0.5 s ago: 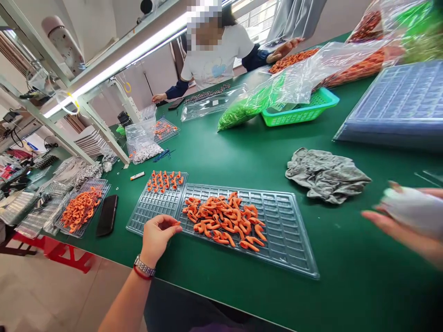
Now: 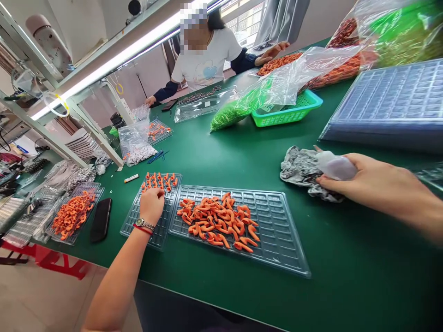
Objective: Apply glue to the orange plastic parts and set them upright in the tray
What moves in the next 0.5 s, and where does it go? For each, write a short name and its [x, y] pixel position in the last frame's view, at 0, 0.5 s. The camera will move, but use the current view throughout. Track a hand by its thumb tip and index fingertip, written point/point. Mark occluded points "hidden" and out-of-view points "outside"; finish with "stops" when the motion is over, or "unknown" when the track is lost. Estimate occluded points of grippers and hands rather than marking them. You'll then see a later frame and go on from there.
translucent glue bottle: [336, 166] [383, 220]
left hand: [167, 192]/[164, 195] [198, 216]/[203, 216]
right hand: [312, 178]/[326, 173] [332, 239]/[334, 224]

